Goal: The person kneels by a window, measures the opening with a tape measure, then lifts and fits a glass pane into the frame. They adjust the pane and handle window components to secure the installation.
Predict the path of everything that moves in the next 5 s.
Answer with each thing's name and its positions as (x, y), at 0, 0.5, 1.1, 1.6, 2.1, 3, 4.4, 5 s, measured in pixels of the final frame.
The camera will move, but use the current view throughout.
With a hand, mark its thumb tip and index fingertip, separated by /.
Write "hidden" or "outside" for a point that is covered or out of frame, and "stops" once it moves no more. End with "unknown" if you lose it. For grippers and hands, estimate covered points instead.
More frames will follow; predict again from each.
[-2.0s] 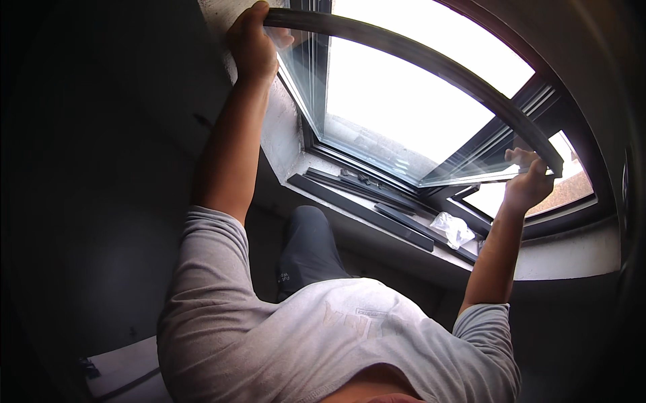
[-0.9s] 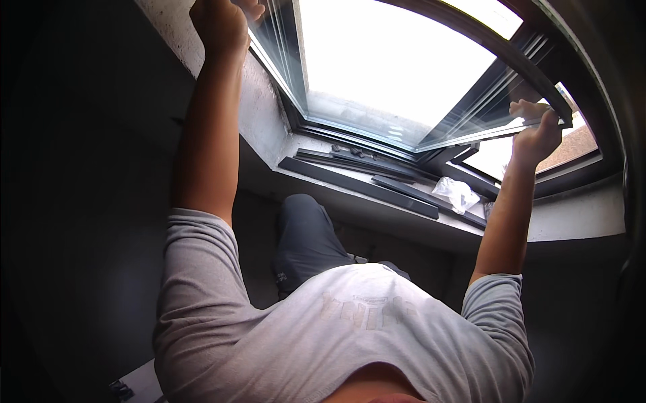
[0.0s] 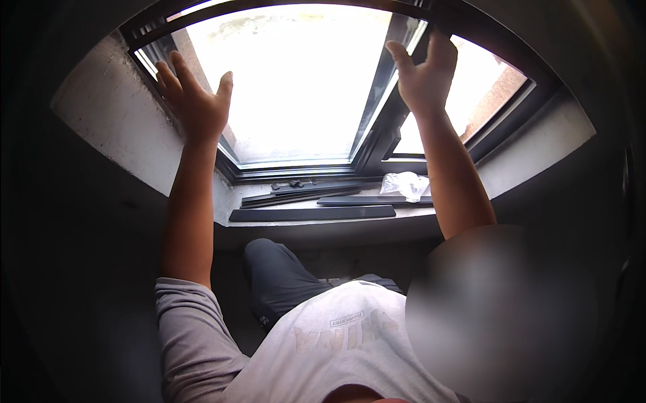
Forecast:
glass pane with dark edges: (291, 96) (299, 76) (293, 80) (278, 77) stops
black glazing bead strip: (301, 195) (301, 195) (301, 195) (301, 195) (301, 195) (298, 198) (345, 174) (304, 46)
left hand: (227, 72)/(178, 52) (260, 74)/(211, 45) (263, 77)/(215, 45) (271, 77)/(220, 41) (267, 78)/(213, 41) (267, 81)/(213, 44) (272, 81)/(225, 45) (229, 62)/(228, 53)
right hand: (390, 48)/(430, 30) (383, 68)/(390, 33) (383, 70)/(389, 40) (352, 208)/(357, 208) (349, 215)/(352, 214) (317, 200)/(316, 199) (374, 200)/(380, 208) (381, 91)/(378, 79)

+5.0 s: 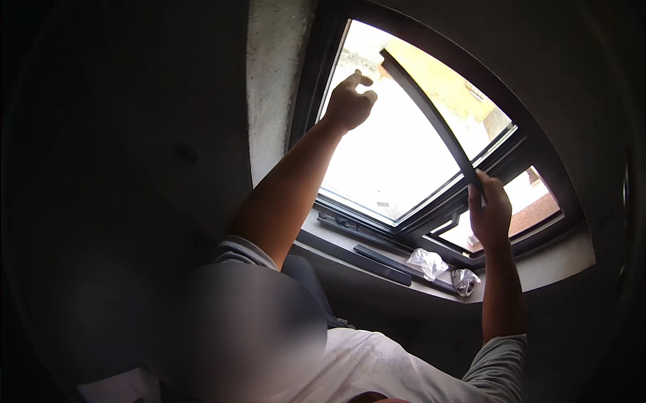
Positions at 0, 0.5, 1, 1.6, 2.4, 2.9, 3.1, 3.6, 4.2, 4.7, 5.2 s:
black glazing bead strip: (442, 123) (431, 69) (450, 73) hidden hidden hidden hidden hidden hidden hidden hidden
left hand: (371, 94)/(369, 84) (404, 50)/(378, 56) (393, 34)/(389, 46) (369, 25)/(369, 27) (478, 134)/(465, 129) (461, 83)/(452, 84) (451, 87)/(449, 85) (457, 85)/(455, 81) (446, 86)/(444, 87) (458, 84)/(453, 84) (382, 268)/(386, 263)
right hand: (474, 184)/(475, 175) (456, 101)/(458, 83) (459, 126)/(461, 124) (508, 113)/(496, 117) (502, 136)/(495, 139) (495, 158)/(500, 151) (491, 162)/(496, 154) (487, 161)/(493, 151) unknown

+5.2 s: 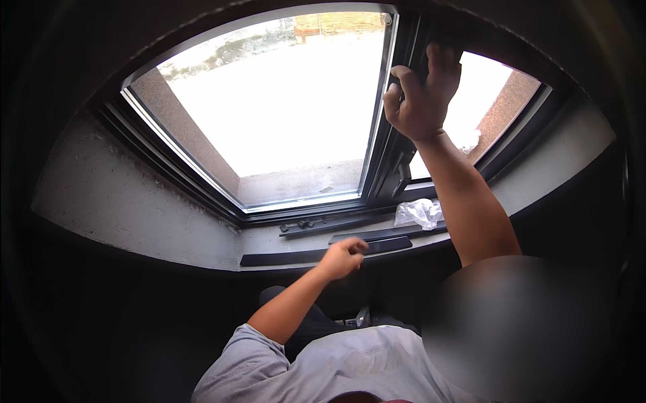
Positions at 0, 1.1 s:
left hand: (362, 256)/(365, 248) (326, 247)/(323, 245)

